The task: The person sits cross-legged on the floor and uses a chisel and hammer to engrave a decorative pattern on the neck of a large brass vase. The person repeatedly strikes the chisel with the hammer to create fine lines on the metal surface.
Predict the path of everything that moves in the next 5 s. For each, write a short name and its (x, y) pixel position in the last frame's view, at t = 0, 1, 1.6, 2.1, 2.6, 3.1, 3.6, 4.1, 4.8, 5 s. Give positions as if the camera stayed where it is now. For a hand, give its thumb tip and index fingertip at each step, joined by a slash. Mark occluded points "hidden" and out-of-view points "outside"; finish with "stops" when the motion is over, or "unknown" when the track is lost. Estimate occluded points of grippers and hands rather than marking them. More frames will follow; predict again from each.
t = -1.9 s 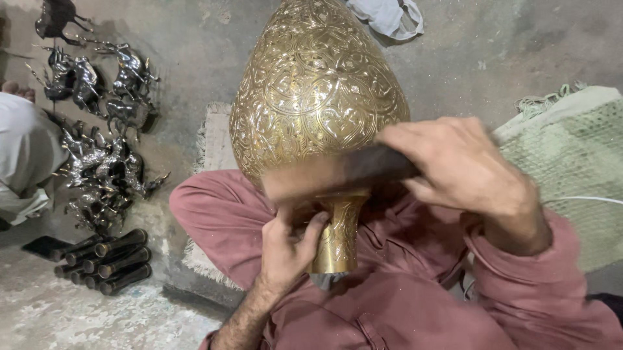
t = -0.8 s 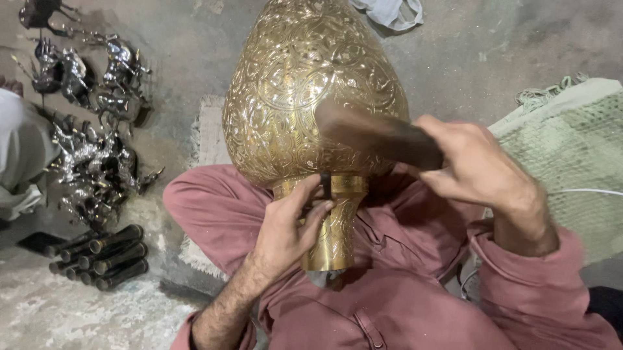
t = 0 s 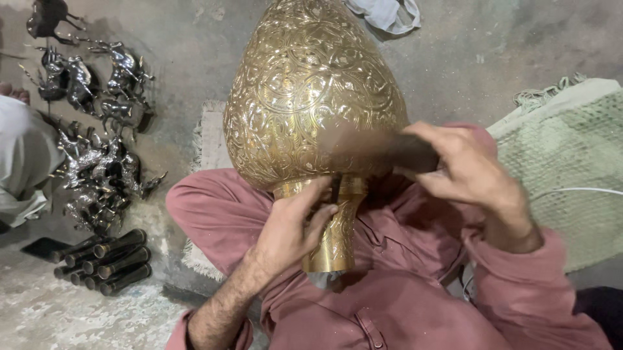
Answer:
wooden mallet stick: (394, 151) (408, 177) (388, 170) (392, 194) (404, 215) (411, 190) (414, 161) (467, 162) (427, 173) (415, 170)
small dark metal chisel: (334, 190) (316, 192) (319, 202) (320, 209) (321, 216) (338, 203) (356, 190) (374, 185) (393, 186) (353, 179)
large engraved brass vase: (315, 109) (315, 111) (316, 122) (319, 123) (312, 129) (315, 123) stops
left hand: (335, 210)/(329, 186) (327, 206)/(322, 182) (327, 211)/(321, 192) (334, 217)/(334, 206) (334, 227)/(349, 221) (340, 234)/(331, 205) (349, 206)/(353, 178) (355, 199)/(371, 172) (350, 205)/(381, 175) (347, 202)/(351, 172)
right hand: (418, 162)/(401, 142) (420, 201)/(425, 174) (421, 170)/(419, 143) (443, 186)/(419, 150) (455, 190)/(430, 159) (448, 181)/(434, 143) (461, 181)/(448, 145) (443, 192)/(447, 167) (426, 196)/(435, 183) (431, 199)/(435, 173)

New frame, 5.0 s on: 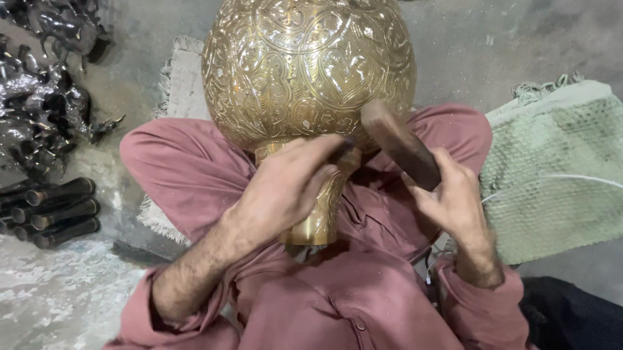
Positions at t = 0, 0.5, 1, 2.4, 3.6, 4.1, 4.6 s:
wooden mallet stick: (404, 148) (407, 136) (437, 103) (414, 147) (415, 187) (437, 205) (461, 212)
small dark metal chisel: (344, 148) (335, 150) (327, 152) (304, 165) (365, 172) (370, 183) (366, 187)
left hand: (333, 172)/(343, 139) (324, 172)/(326, 152) (321, 173)/(320, 142) (311, 180)/(311, 151) (337, 175)/(376, 160) (329, 178)/(377, 169) (333, 181)/(375, 174)
right hand: (415, 180)/(423, 154) (434, 133)/(439, 112) (451, 141)/(441, 107) (422, 179)/(431, 140) (415, 201)/(427, 189) (412, 212)/(428, 196) (411, 207)/(430, 200)

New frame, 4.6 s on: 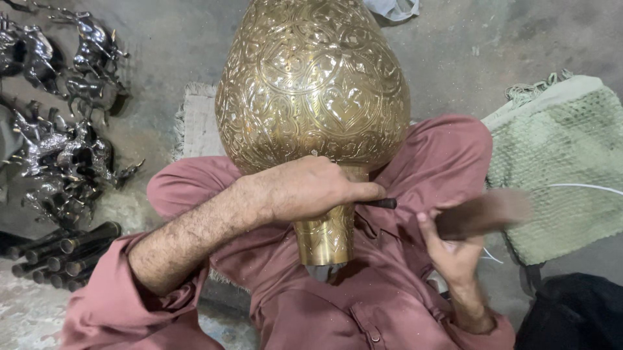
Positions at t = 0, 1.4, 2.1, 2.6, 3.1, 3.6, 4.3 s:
wooden mallet stick: (475, 216) (404, 147) (421, 148) (423, 167) (440, 171) (477, 179) (414, 215)
small dark metal chisel: (379, 203) (329, 182) (362, 176) (356, 180) (369, 177) (374, 181) (373, 219)
left hand: (346, 201)/(385, 190) (333, 194)/(325, 175) (342, 194)/(363, 162) (344, 191)/(361, 161) (340, 192)/(367, 163) (342, 197)/(376, 170) (346, 204)/(380, 203)
right hand: (426, 217)/(442, 208) (438, 153)/(435, 129) (442, 172)/(446, 138) (445, 177)/(447, 159) (436, 184)/(443, 166) (422, 195)/(433, 184) (418, 216)/(433, 202)

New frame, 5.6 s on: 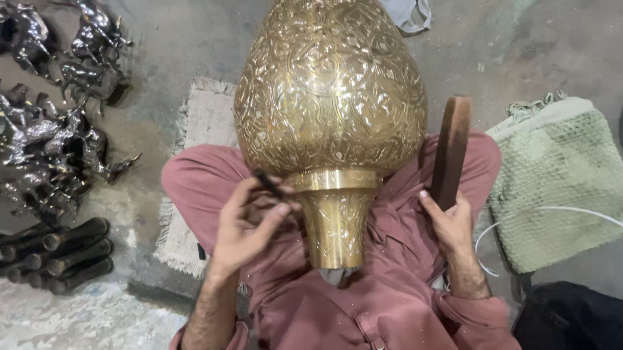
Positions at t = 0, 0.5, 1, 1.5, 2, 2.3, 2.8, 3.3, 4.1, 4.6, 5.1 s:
wooden mallet stick: (450, 157) (455, 154) (453, 155) (458, 154) (460, 166) (425, 174) (408, 189) (420, 192) (443, 186) (426, 232) (462, 321)
small dark metal chisel: (272, 188) (203, 195) (221, 194) (276, 207) (343, 209) (348, 205) (345, 216) (360, 218) (364, 219) (371, 233) (374, 276)
left hand: (281, 209)/(277, 183) (221, 203)/(199, 186) (235, 202)/(221, 192) (287, 224)/(281, 203) (347, 232)/(346, 200) (349, 232)/(349, 196) (348, 234)/(349, 202) (354, 240)/(362, 209) (357, 238)/(367, 210) (360, 251)/(386, 229) (350, 271)/(394, 274)
right hand: (421, 190)/(426, 184) (427, 187)/(429, 182) (426, 186)/(427, 186) (432, 186)/(435, 182) (430, 206)/(443, 192) (426, 209)/(440, 179) (440, 198)/(432, 165) (447, 217)/(439, 185) (447, 224)/(442, 185) (438, 247)/(451, 229) (435, 289)/(448, 281)

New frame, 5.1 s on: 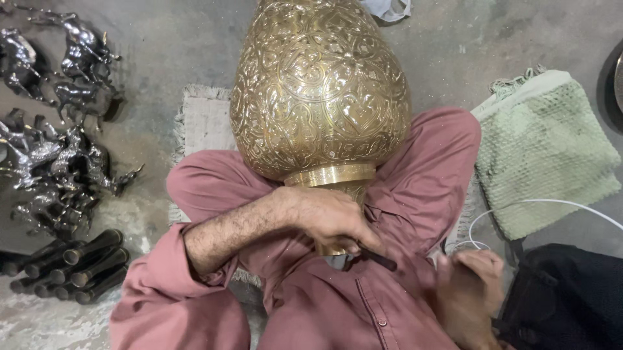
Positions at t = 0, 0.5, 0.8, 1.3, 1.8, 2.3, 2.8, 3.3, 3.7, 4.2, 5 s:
wooden mallet stick: (461, 290) (421, 238) (407, 242) (430, 273) (432, 260) (424, 205) (373, 166) (398, 164) (454, 246) (433, 238) (424, 189)
small dark metal chisel: (377, 258) (385, 240) (384, 251) (379, 258) (379, 247) (359, 211) (329, 208) (368, 220) (379, 239) (371, 233) (359, 214)
left hand: (354, 256)/(395, 254) (359, 246)/(398, 235) (358, 250)/(397, 249) (354, 256)/(394, 260) (357, 248)/(391, 241) (349, 229)/(361, 201) (334, 226)/(329, 203) (356, 236)/(374, 210) (358, 246)/(393, 233) (355, 241)/(382, 227) (349, 234)/(358, 209)
right hand: (435, 263)/(447, 255) (411, 255)/(427, 237) (412, 261)/(423, 242) (424, 270)/(449, 257) (437, 255)/(452, 246) (444, 224)/(450, 195) (404, 165)/(389, 156) (418, 189)/(417, 163) (426, 243)/(439, 229) (443, 235)/(456, 219) (450, 218)/(442, 182)

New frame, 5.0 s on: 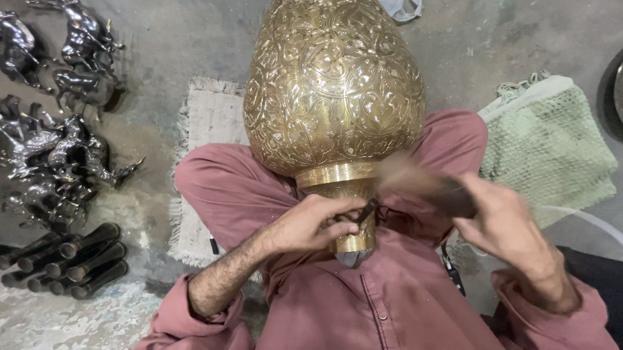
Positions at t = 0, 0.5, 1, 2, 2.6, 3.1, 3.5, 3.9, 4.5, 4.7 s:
wooden mallet stick: (430, 189) (427, 198) (418, 199) (425, 177) (420, 198) (440, 205) (440, 226) (439, 236) (496, 244) (432, 217)
small dark metal chisel: (366, 212) (363, 219) (357, 220) (370, 209) (370, 218) (378, 220) (378, 233) (376, 236) (373, 241) (366, 226)
left hand: (355, 232)/(365, 207) (355, 235)/(364, 214) (352, 235)/(358, 216) (363, 229)/(373, 199) (363, 232)/(371, 212) (363, 238)/(380, 213) (359, 241)/(382, 227) (360, 247)/(384, 232) (356, 249)/(380, 236) (352, 237)/(368, 220)
right hand: (456, 218)/(449, 182) (451, 220)/(445, 182) (441, 217)/(434, 187) (426, 199)/(433, 176) (447, 215)/(441, 182) (441, 217)/(444, 200) (446, 232)/(449, 204) (444, 230)/(455, 209) (444, 233)/(453, 210) (451, 231)/(452, 202)

